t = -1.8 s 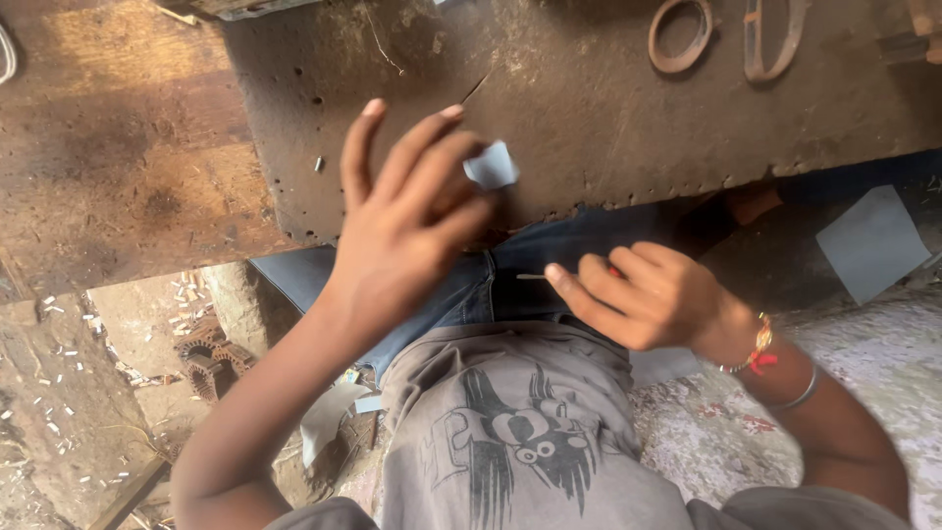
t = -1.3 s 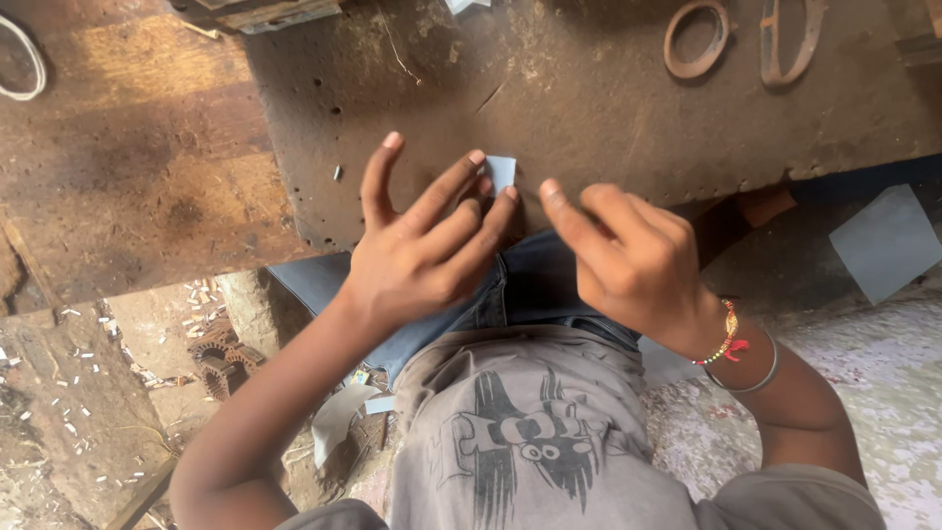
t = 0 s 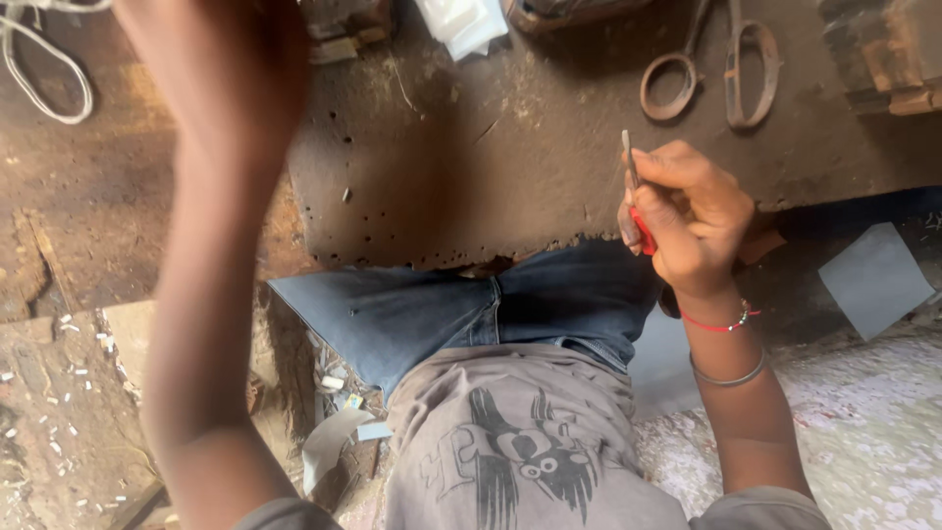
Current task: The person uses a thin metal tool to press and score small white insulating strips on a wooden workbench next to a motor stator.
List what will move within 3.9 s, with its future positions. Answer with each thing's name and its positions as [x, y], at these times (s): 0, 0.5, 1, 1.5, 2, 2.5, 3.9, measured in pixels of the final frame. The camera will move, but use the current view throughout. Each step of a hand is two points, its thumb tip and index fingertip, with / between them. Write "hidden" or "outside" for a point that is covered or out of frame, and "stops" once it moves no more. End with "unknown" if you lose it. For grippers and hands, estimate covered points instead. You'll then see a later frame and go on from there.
small red-handled screwdriver: [634, 191] [630, 192] [634, 197] [590, 205] [552, 212] [546, 274] [555, 247]
white insulating strip: hidden hidden hidden [477, 188] [486, 194] [485, 206] [495, 204]
right hand: [642, 186]/[635, 160] [638, 187]/[632, 164] [643, 192]/[637, 171] [590, 205]/[573, 179] [570, 235]/[531, 197] [548, 279]/[528, 265] [585, 243]/[548, 235]

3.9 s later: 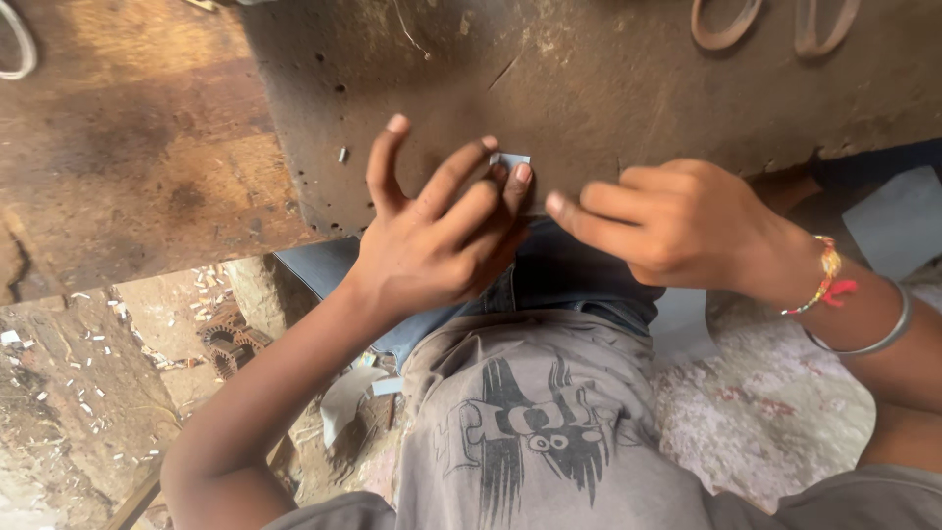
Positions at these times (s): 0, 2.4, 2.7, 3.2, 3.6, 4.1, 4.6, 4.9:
small red-handled screwdriver: [577, 216] [675, 161] [676, 165] [664, 174] [626, 189] [593, 186] [585, 196] [581, 247]
white insulating strip: hidden hidden hidden [484, 41] [489, 104] [515, 161] [507, 152] [517, 164]
right hand: [612, 211]/[569, 203] [685, 152]/[673, 130] [684, 155]/[673, 139] [676, 162]/[665, 149] [632, 177]/[614, 158] [610, 200]/[573, 167] [574, 201]/[582, 191] [582, 253]/[557, 240]

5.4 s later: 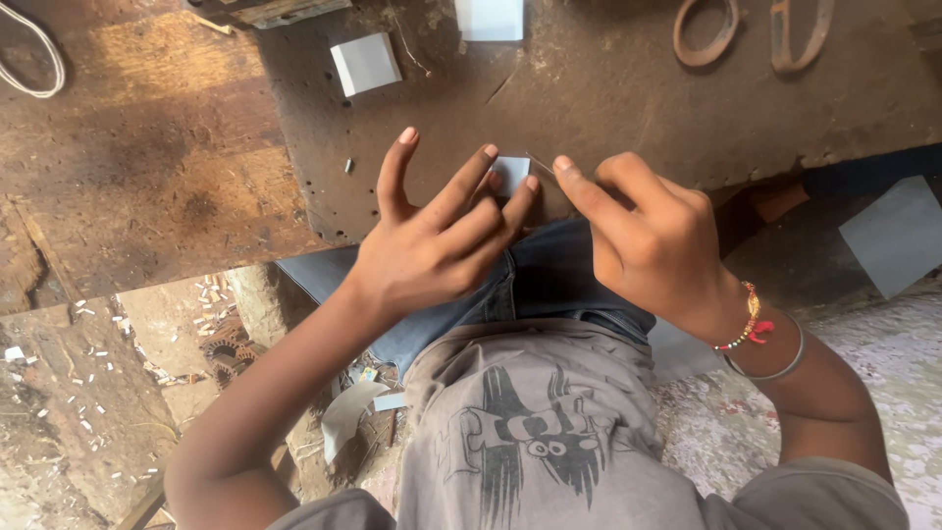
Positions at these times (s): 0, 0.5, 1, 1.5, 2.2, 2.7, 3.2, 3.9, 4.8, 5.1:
small red-handled screwdriver: [580, 187] [572, 191] [659, 150] [657, 141] [659, 143] [635, 163] [562, 198] [563, 238] [570, 187] [570, 201]
white insulating strip: hidden hidden [477, 6] [477, 6] outside [492, 108] [501, 167] [496, 170] [503, 178] [498, 165]
left hand: [494, 211]/[529, 183] [494, 208]/[512, 162] [448, 189]/[461, 188] outside [507, 104]/[476, 12] [517, 201]/[482, 105] [489, 232]/[507, 177] [496, 223]/[503, 209] [491, 206]/[513, 194] [495, 200]/[505, 173]
right hand: [600, 198]/[558, 165] [564, 192]/[562, 181] [663, 137]/[652, 118] [662, 131]/[653, 104] [666, 135]/[657, 109] [634, 150]/[619, 133] [599, 207]/[541, 178] [578, 252]/[545, 237] [581, 195]/[547, 173] [573, 213]/[557, 199]

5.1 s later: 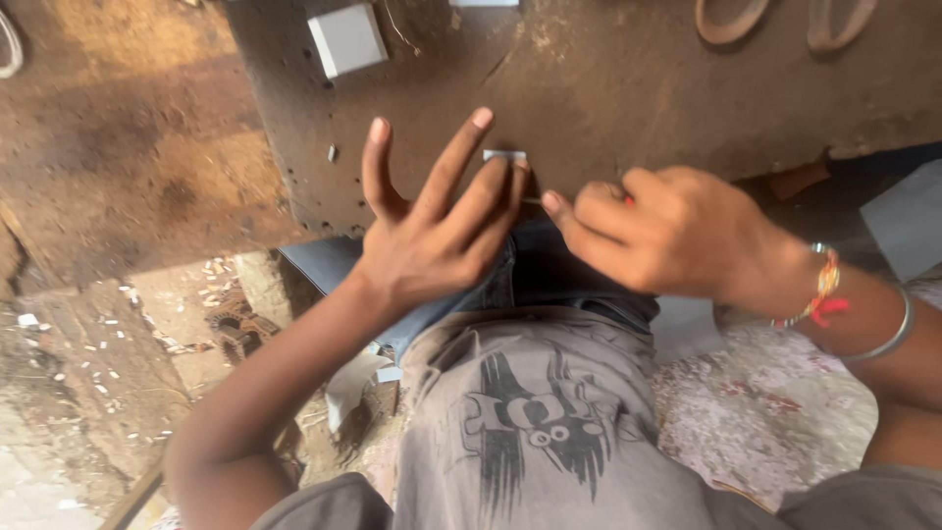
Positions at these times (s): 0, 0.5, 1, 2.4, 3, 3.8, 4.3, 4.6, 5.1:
small red-handled screwdriver: [580, 202] [671, 167] [680, 163] [561, 201] [564, 190] [561, 195] [647, 141] [653, 142] [642, 146]
white insulating strip: hidden outside outside [478, 158] [488, 171] [478, 167] hidden hidden hidden
white insulating strip: hidden hidden hidden hidden [474, 11] [474, 11] [474, 11] [474, 11] [478, 90]
left hand: [502, 199]/[512, 171] [272, 75]/[284, 67] unknown
right hand: [582, 214]/[566, 199] [676, 157]/[672, 135] [683, 155]/[681, 133] [579, 214]/[550, 197] [596, 203]/[544, 172] [560, 207]/[559, 194] [658, 134]/[640, 107] [662, 136]/[645, 108] [650, 141]/[635, 121]

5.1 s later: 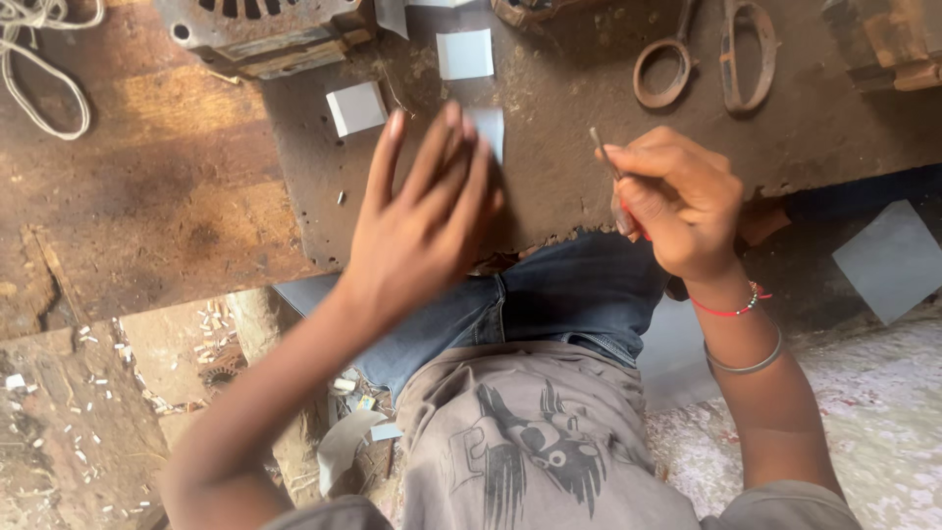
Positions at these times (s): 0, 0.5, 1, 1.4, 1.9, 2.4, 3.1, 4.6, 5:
small red-handled screwdriver: [618, 180] [613, 187] [566, 187] [569, 193] [559, 227] [586, 227] [564, 212] [639, 180] [640, 180]
white insulating strip: [358, 107] [358, 107] [358, 107] [358, 107] [358, 107] [358, 107] [358, 107] [358, 107] [393, 117]
white insulating strip: [481, 135] [495, 161] [497, 163] [501, 160] [495, 172] [503, 187] [500, 174] hidden hidden
left hand: [493, 201]/[489, 138] [529, 259]/[515, 165] [517, 228]/[530, 178] [489, 209]/[509, 182] [506, 212]/[515, 167] [492, 230]/[518, 204] [484, 213]/[512, 190] [249, 23]/outside [399, 143]/[385, 85]
right hand: [624, 175]/[611, 159] [606, 173]/[595, 150] [586, 193]/[548, 161] [589, 207]/[548, 166] [574, 240]/[546, 221] [620, 240]/[573, 208] [583, 213]/[546, 192] [649, 172]/[640, 146] [649, 174]/[635, 154]

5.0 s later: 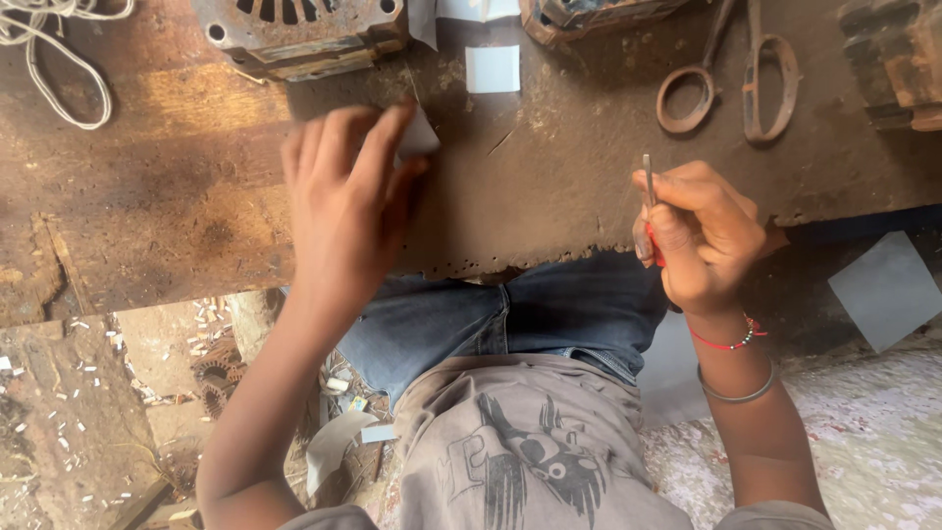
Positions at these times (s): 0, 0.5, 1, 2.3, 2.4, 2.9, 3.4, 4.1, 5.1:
small red-handled screwdriver: [651, 211] [595, 231] [588, 236] [573, 242] [569, 228] [651, 210] [672, 199] [663, 196] [662, 214]
white insulating strip: [411, 134] [514, 233] [522, 232] [507, 226] [506, 222] [487, 242] [347, 215] [107, 167] outside
left hand: [419, 162]/[409, 106] [497, 263]/[533, 235] [508, 250]/[533, 224] [495, 253]/[515, 237] [497, 248]/[515, 230] [502, 271]/[509, 262] [261, 33]/outside [83, 191]/[21, 155] outside
right hand: [660, 205]/[647, 185] [613, 243]/[582, 211] [588, 245]/[568, 225] [600, 250]/[556, 222] [592, 238]/[558, 212] [644, 201]/[627, 185] [684, 199]/[673, 182] [673, 193]/[664, 179] [679, 208]/[667, 194]

